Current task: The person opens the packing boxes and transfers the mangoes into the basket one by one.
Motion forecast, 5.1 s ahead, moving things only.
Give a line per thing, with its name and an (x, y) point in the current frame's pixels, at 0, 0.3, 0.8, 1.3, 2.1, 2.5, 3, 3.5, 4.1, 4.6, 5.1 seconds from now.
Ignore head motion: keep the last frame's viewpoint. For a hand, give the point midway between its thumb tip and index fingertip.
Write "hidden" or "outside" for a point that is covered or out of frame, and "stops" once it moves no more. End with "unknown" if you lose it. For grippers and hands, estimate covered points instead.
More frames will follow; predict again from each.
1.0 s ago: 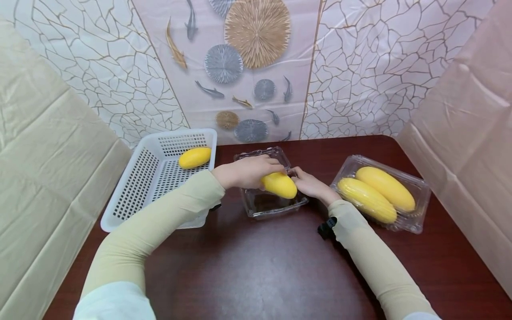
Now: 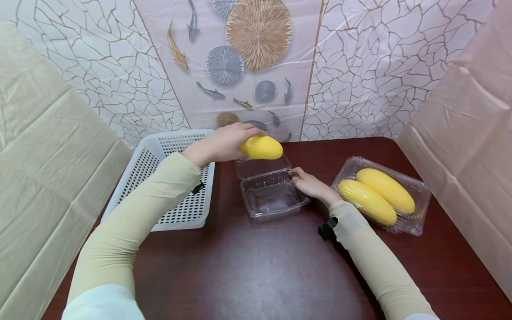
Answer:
yellow mango: (258, 148) (237, 137) (192, 132) (172, 144) (164, 162) (164, 166) (164, 169) stops
left hand: (262, 147) (244, 136) (201, 129) (181, 138) (171, 155) (171, 158) (172, 161) (172, 162) (170, 162) (167, 163) (169, 150)

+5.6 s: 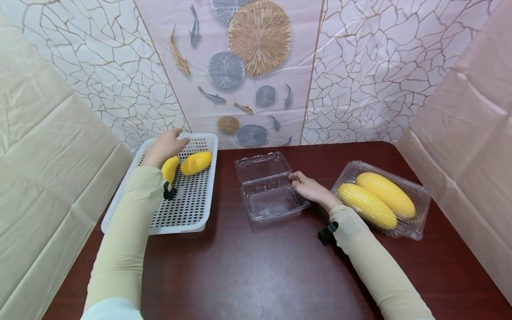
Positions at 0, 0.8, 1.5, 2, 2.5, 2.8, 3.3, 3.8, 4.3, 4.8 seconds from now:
small clear plastic clamshell box: (270, 187) (270, 187) (270, 187) (270, 185) (267, 187) (262, 189) (252, 184) (250, 182) (249, 177) (249, 175)
left hand: (191, 134) (243, 134) (264, 159) (258, 185) (250, 190) (243, 191) (236, 185) (241, 180) (248, 175) (267, 164)
right hand: (295, 178) (295, 178) (296, 178) (296, 179) (293, 182) (287, 183) (278, 180) (278, 175) (280, 165) (297, 158)

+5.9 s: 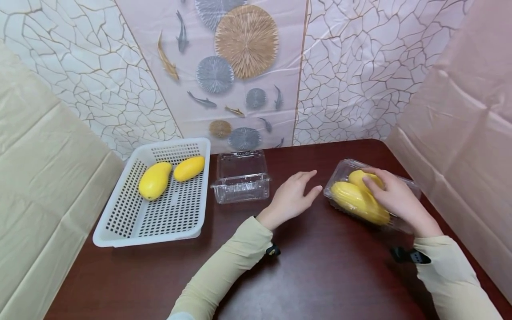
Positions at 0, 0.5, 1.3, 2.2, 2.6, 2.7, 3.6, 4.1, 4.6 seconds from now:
large clear plastic clamshell box: (373, 196) (371, 195) (346, 187) (338, 187) stops
yellow mango: (360, 203) (358, 201) (335, 196) (322, 192) (308, 186) stops
left hand: (323, 178) (328, 188) (310, 189) (306, 191) stops
right hand: (365, 174) (365, 181) (340, 179) (331, 179) (330, 179) (329, 179) (312, 189) (313, 188) (322, 189)

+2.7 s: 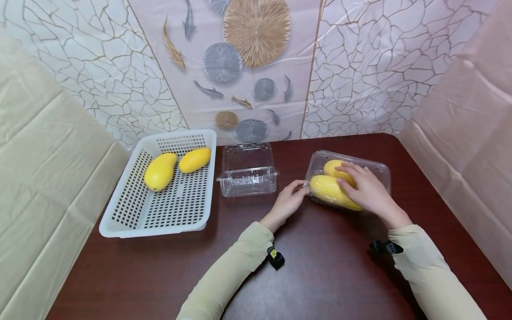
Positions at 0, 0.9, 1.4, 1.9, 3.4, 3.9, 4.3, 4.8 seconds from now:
yellow mango: (336, 192) (336, 192) (336, 192) (336, 192) (336, 192) (336, 192) (336, 192) (348, 197)
left hand: (314, 186) (314, 186) (313, 186) (314, 187) (313, 194) (314, 195) (313, 196) (308, 199)
right hand: (339, 175) (321, 185) (322, 184) (332, 186) (358, 187) (373, 189) (374, 189) (386, 175)

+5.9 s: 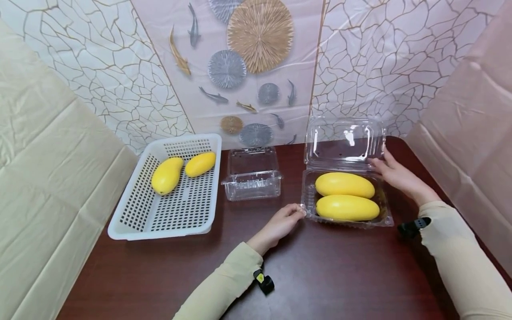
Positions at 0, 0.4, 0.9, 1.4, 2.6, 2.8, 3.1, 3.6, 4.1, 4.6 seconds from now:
large clear plastic clamshell box: (346, 176) (344, 182) (345, 184) (343, 184) (335, 183) stops
yellow mango: (347, 208) (347, 208) (347, 208) (345, 207) (337, 207) stops
left hand: (309, 214) (310, 214) (310, 213) (308, 210) (320, 194) (326, 198) (332, 202) (337, 204) unknown
right hand: (382, 150) (375, 163) (376, 172) (376, 174) (366, 175) stops

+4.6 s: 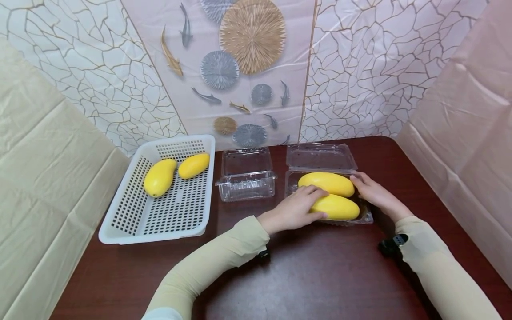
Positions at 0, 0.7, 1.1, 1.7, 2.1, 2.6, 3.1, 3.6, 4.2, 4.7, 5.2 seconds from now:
yellow mango: (330, 207) (328, 203) (320, 197) (286, 171) (245, 158) (192, 158) (163, 171) (158, 189) (159, 199) (158, 204) (156, 207)
left hand: (332, 204) (331, 200) (325, 194) (291, 168) (250, 155) (196, 155) (166, 168) (159, 183) (158, 193) (157, 199) (152, 203)

